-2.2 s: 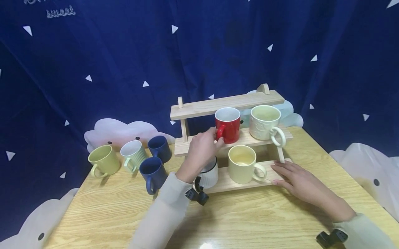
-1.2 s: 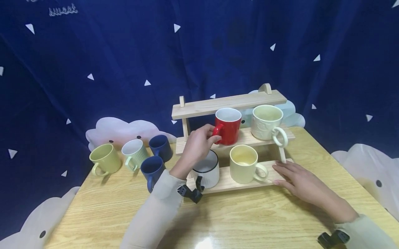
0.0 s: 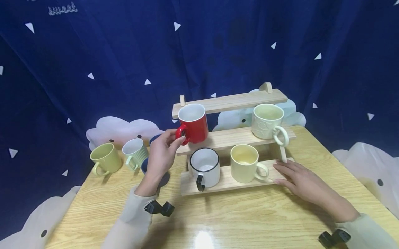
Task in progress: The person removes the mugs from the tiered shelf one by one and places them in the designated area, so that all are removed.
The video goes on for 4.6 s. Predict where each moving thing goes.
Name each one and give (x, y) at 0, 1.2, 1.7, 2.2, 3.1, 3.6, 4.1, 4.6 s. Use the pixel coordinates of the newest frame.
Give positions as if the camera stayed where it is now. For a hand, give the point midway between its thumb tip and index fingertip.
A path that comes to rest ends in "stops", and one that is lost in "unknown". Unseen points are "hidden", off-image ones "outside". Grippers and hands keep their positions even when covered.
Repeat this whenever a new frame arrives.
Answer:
red mug: (193, 124) (144, 137) (128, 150) (121, 161) (123, 175) (124, 180) stops
left hand: (185, 136) (136, 152) (121, 165) (114, 175) (117, 189) (119, 192) stops

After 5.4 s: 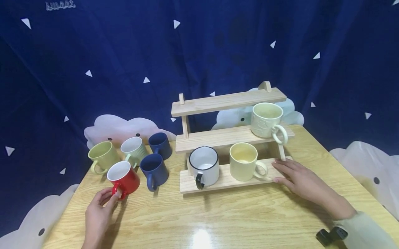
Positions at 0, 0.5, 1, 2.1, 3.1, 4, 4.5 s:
left hand: (118, 190) (113, 182) (132, 170) (177, 149) (224, 141) (263, 140) (277, 138)

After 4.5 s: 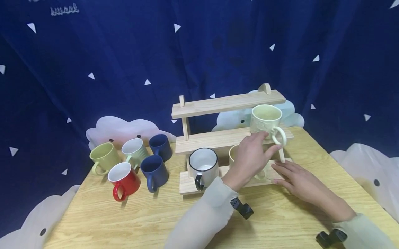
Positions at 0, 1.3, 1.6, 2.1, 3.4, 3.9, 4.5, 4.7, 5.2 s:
cream embossed mug with ring handle: (266, 121) (267, 120) (267, 121) (266, 121) (264, 123) (240, 115) (209, 116) (198, 120) (168, 128)
left hand: (276, 139) (272, 140) (262, 138) (257, 135) (247, 128) (224, 123) (192, 125) (182, 128) (149, 138)

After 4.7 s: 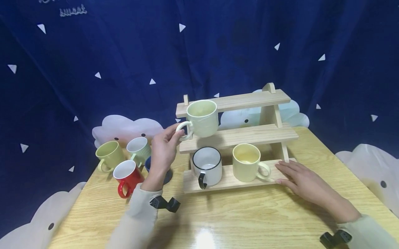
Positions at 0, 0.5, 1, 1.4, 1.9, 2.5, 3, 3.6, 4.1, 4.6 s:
cream embossed mug with ring handle: (202, 119) (172, 127) (135, 138) (112, 147) (91, 162) (87, 177) (89, 184) (91, 186) (95, 187) (97, 186)
left hand: (186, 127) (154, 137) (118, 151) (95, 162) (75, 178) (74, 194) (77, 200) (81, 202) (86, 202) (87, 202)

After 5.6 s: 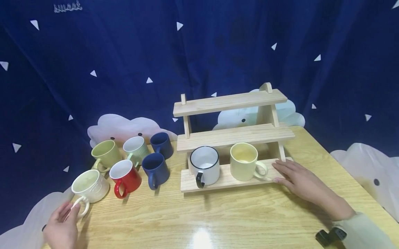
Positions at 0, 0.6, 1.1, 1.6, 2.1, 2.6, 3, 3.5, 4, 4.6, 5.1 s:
white mug with black rim and handle: (204, 166) (204, 166) (204, 166) (204, 166) (204, 166) (204, 166) (204, 166) (205, 165) (205, 166) (205, 170) (196, 175)
left hand: (75, 202) (89, 187) (115, 177) (140, 174) (165, 176) (183, 177) (195, 178) (203, 180) (202, 178) (196, 181) (183, 182)

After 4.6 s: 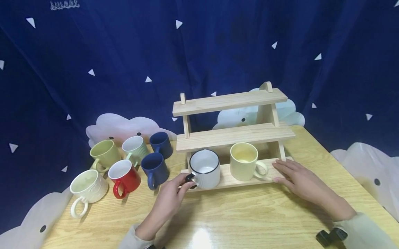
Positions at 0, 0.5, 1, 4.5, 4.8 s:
white mug with black rim and handle: (204, 169) (195, 175) (175, 178) (57, 232) (57, 232)
left hand: (196, 181) (182, 182) (160, 187) unknown

